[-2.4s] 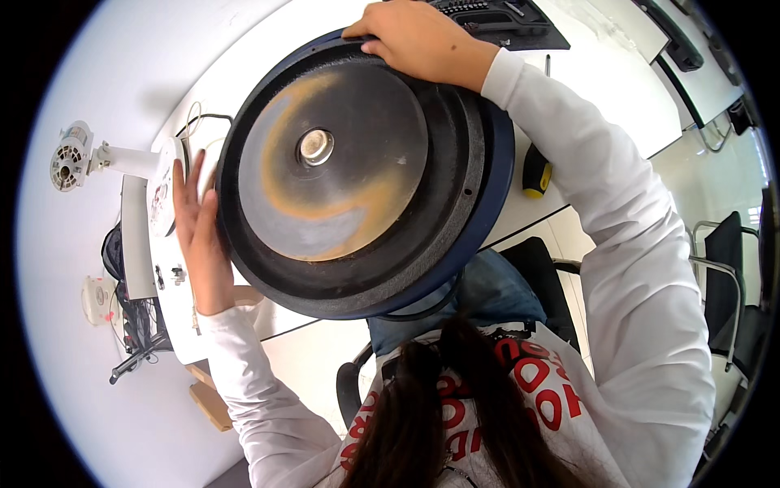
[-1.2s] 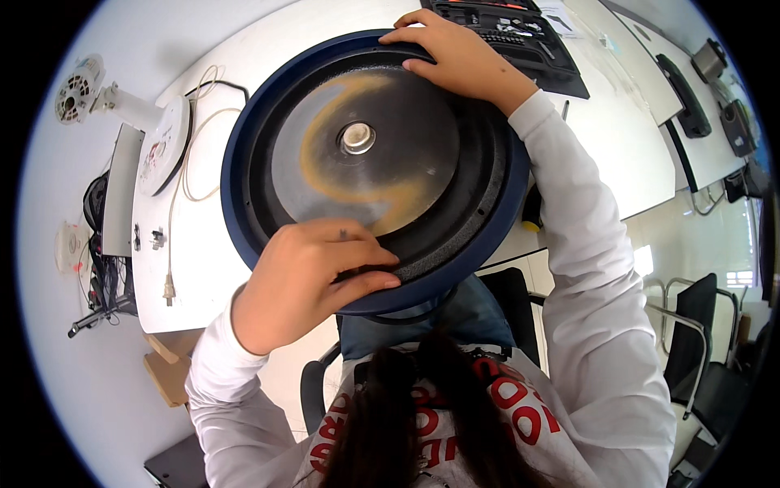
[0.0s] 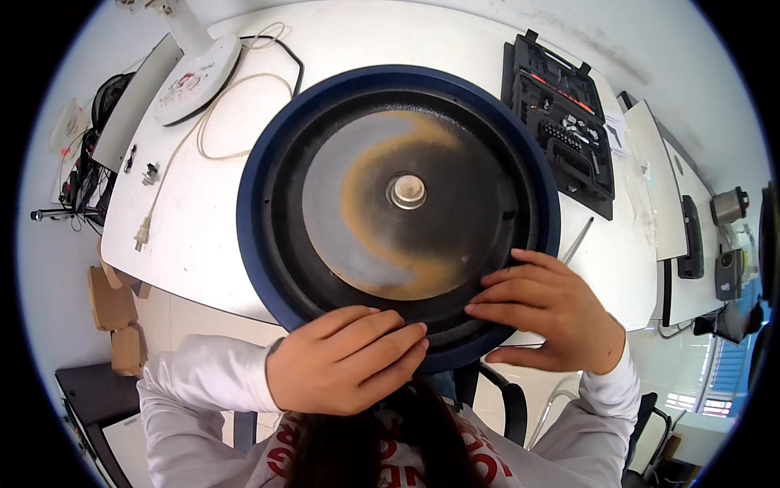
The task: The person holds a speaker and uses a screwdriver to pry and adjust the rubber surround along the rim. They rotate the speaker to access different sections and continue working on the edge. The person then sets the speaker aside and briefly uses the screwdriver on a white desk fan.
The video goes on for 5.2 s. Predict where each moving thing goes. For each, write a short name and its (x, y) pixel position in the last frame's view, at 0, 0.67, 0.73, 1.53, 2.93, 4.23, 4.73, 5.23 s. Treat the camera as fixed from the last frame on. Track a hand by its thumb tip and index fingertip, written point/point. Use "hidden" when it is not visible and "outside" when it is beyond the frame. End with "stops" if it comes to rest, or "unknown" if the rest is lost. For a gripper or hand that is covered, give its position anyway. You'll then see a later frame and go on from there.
round blue-rimmed speaker-like unit with metal plate: (399, 213) (398, 231) (398, 232) (395, 241) (396, 245) (401, 235) (412, 236) (417, 219)
left hand: (398, 370)/(414, 346) (343, 367)/(363, 357) (337, 367)/(357, 356) (327, 378)/(337, 350) (326, 369)/(345, 350) (409, 380)/(432, 340) (406, 371)/(438, 334) (411, 365)/(440, 336)
right hand: (487, 358)/(476, 313) (493, 368)/(489, 317) (493, 368)/(490, 316) (481, 375)/(489, 313) (474, 375)/(476, 318) (467, 373)/(484, 308) (464, 369)/(482, 308) (577, 264)/(589, 229)

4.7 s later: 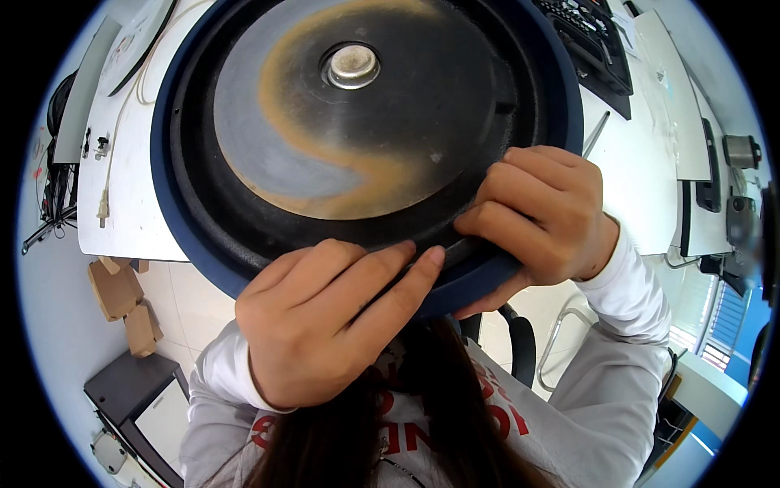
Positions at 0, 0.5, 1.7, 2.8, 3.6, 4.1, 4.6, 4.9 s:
round blue-rimmed speaker-like unit with metal plate: (367, 122) (372, 99) (353, 113) (346, 123) (339, 145) stops
left hand: (379, 308)/(416, 255) (384, 300)/(420, 256) (389, 307)/(424, 255) (402, 298)/(435, 252) (417, 294)/(440, 256) stops
right hand: (460, 299)/(477, 214) (606, 157)/(620, 109) (576, 45)/(576, 41) (514, 255)/(508, 227) (522, 248)/(512, 227) (522, 249)/(512, 228) (521, 253)/(520, 222) (521, 258)/(514, 221)

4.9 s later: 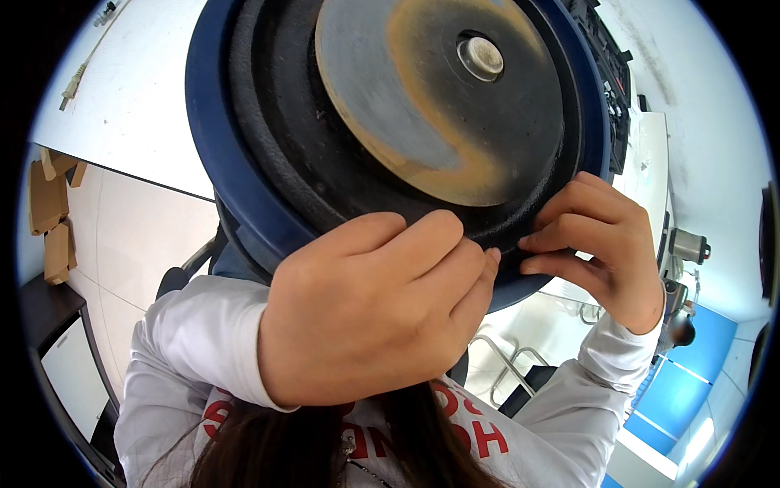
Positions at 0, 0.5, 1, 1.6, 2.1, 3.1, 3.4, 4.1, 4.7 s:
round blue-rimmed speaker-like unit with metal plate: (407, 116) (409, 114) (409, 114) (420, 105) (431, 107) (443, 116) (448, 114) (448, 117) (440, 121)
left hand: (435, 290)/(474, 257) (436, 291)/(474, 256) (442, 291)/(478, 254) (432, 296)/(470, 256) (426, 294)/(471, 253) (421, 292)/(464, 266) (409, 292)/(460, 265) (423, 288)/(461, 262) (424, 290)/(465, 260)
right hand: (530, 278)/(538, 246) (533, 285)/(531, 247) (530, 286)/(541, 246) (532, 262)/(524, 254) (535, 247)/(539, 233) (539, 246)/(533, 237) (542, 243)/(534, 228) (544, 241)/(531, 228) (540, 231)/(531, 226)

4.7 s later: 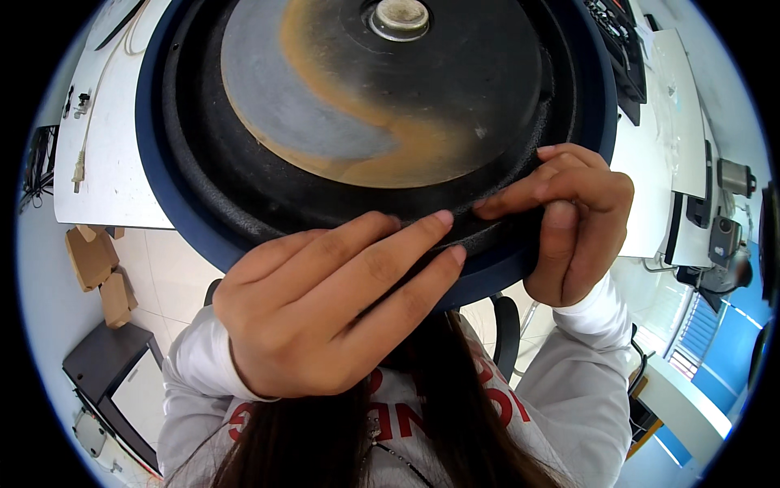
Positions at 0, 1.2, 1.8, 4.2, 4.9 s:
left hand: (409, 280)/(440, 244) (387, 294)/(404, 236) (396, 292)/(408, 234) stops
right hand: (538, 192)/(521, 188) (552, 235)/(541, 207) (547, 231)/(524, 207) (534, 226)/(535, 212) (541, 231)/(528, 201)

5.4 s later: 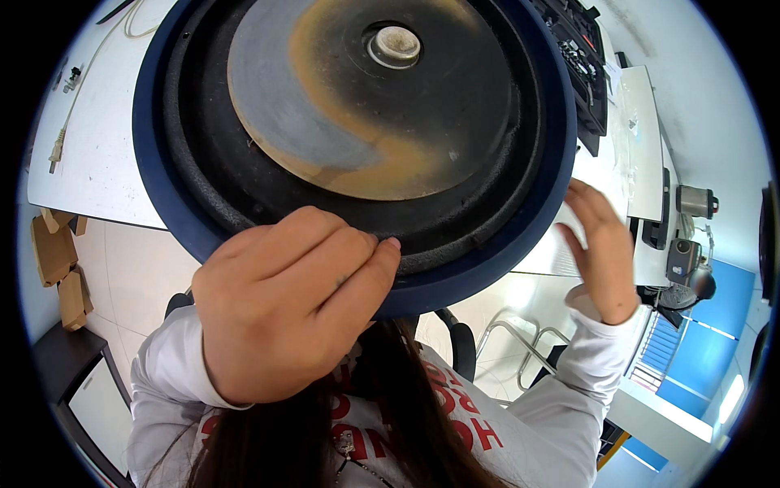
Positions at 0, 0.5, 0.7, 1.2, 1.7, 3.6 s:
round blue-rimmed speaker-like unit with metal plate: (358, 112) (361, 122) (348, 124) (347, 127) stops
black and yellow screwdriver: hidden (685, 292) (678, 329) (657, 306) (656, 304) hidden
left hand: (363, 300)/(384, 248) (368, 294)/(386, 250) (366, 291)/(377, 249) (376, 289)/(383, 252) (377, 290)/(385, 253) (365, 294)/(387, 247)
right hand: (568, 221)/(564, 194) (678, 312)/(691, 302) (706, 385)/(716, 353) (689, 366)/(717, 311) (688, 361)/(715, 310) unknown

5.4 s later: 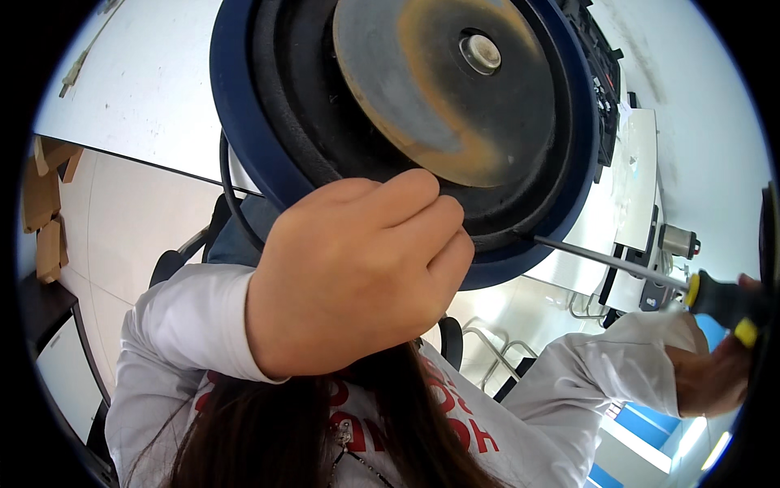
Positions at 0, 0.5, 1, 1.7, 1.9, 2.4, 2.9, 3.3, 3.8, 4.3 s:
round blue-rimmed speaker-like unit with metal plate: (413, 105) (409, 101) (418, 96) (427, 81) stops
black and yellow screwdriver: hidden hidden (676, 301) (681, 292) (692, 277) (701, 266) (679, 296) (688, 279) (689, 280) (674, 315)
small black screw: hidden hidden (532, 232) (575, 236) (592, 231) (574, 235) (559, 237) (576, 237) (609, 221) (571, 230)

